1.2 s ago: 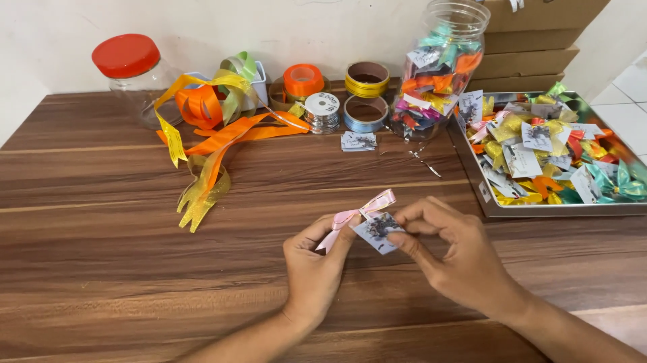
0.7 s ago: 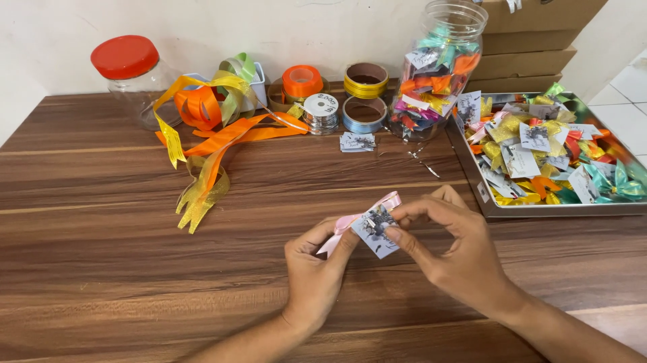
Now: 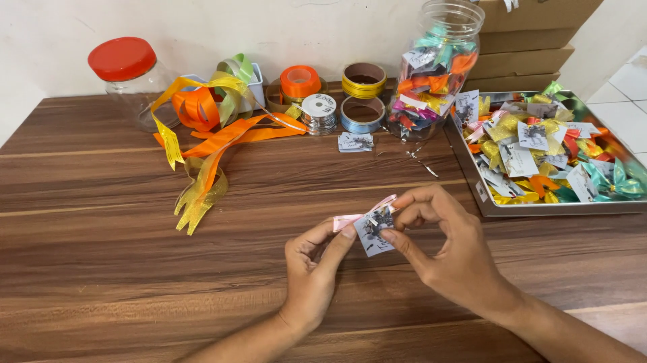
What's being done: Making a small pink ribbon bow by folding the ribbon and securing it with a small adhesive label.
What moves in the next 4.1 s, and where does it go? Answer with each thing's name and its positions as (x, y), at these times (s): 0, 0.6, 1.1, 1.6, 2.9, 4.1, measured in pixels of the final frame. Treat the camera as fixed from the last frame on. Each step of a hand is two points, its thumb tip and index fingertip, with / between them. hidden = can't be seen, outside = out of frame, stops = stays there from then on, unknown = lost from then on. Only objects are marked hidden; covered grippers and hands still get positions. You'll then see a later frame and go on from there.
pink ribbon bow: (357, 217) (355, 215) (352, 216) (350, 219) (354, 228) (383, 246)
small printed paper label: (376, 232) (382, 228) (379, 231) (373, 233) (370, 241) (383, 253)
left hand: (353, 229)/(364, 217) (353, 223)/(363, 215) (353, 225)/(363, 215) (354, 229)/(364, 221) (371, 238)/(376, 228) (383, 251)/(387, 249)
right hand: (383, 235)/(396, 208) (392, 236)/(408, 202) (389, 240)/(398, 204) (383, 235)/(385, 207) (382, 229)/(388, 232) (382, 235)/(381, 242)

